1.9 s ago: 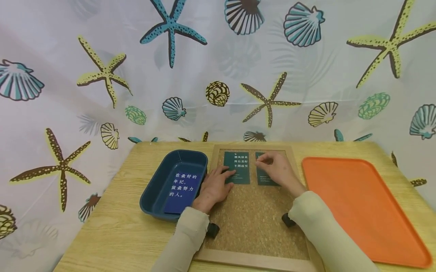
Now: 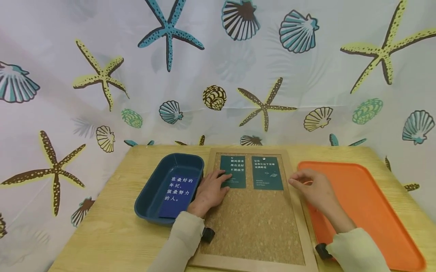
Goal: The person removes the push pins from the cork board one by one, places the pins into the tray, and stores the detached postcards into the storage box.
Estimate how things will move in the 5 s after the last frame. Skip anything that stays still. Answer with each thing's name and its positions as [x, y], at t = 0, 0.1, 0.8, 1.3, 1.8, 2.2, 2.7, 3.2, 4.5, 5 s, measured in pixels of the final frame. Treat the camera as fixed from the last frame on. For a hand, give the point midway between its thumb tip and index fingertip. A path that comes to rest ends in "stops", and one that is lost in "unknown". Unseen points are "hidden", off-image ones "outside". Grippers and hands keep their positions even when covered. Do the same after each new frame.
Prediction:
right hand: [286, 177] [289, 178] [304, 183] [302, 181] [290, 183] [285, 187] [284, 194] stops

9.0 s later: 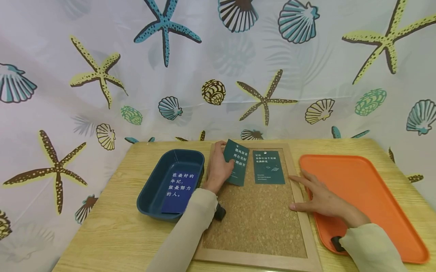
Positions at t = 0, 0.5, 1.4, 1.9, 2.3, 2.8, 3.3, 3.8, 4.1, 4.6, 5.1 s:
teal postcard with white text: [235, 163] [235, 162] [231, 161] [223, 158] [214, 158] [204, 160] [196, 162] [191, 164] [185, 165] [177, 170] [178, 179]
left hand: [230, 149] [232, 148] [228, 147] [218, 145] [209, 145] [199, 148] [190, 150] [185, 152] [180, 153] [171, 158] [173, 165]

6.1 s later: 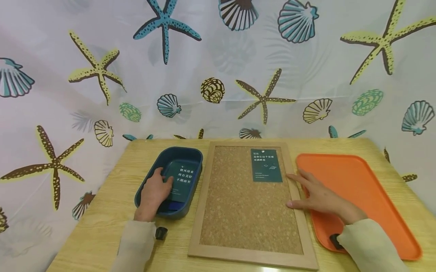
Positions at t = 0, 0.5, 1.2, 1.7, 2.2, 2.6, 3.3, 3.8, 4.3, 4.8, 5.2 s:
left hand: [170, 171] [173, 173] [191, 163] [219, 162] [236, 163] [243, 165] [250, 170] [251, 169] [255, 169] [259, 170] [258, 170]
right hand: [284, 186] [284, 186] [283, 180] [284, 178] [283, 165] [280, 160] [273, 159] [270, 158] [267, 157] [265, 156] [263, 155]

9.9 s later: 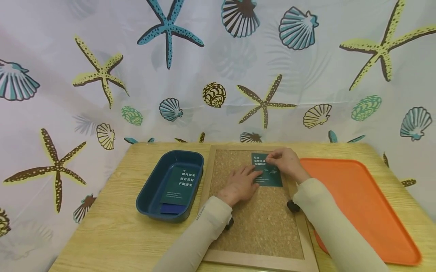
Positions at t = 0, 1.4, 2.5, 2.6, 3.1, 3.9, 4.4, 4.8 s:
silver push pin: [267, 160] [278, 169] [299, 177] [301, 178] [308, 182] [307, 190] hidden hidden
right hand: [266, 159] [277, 167] [296, 174] [298, 175] [304, 179] [300, 175] [292, 180] [287, 184]

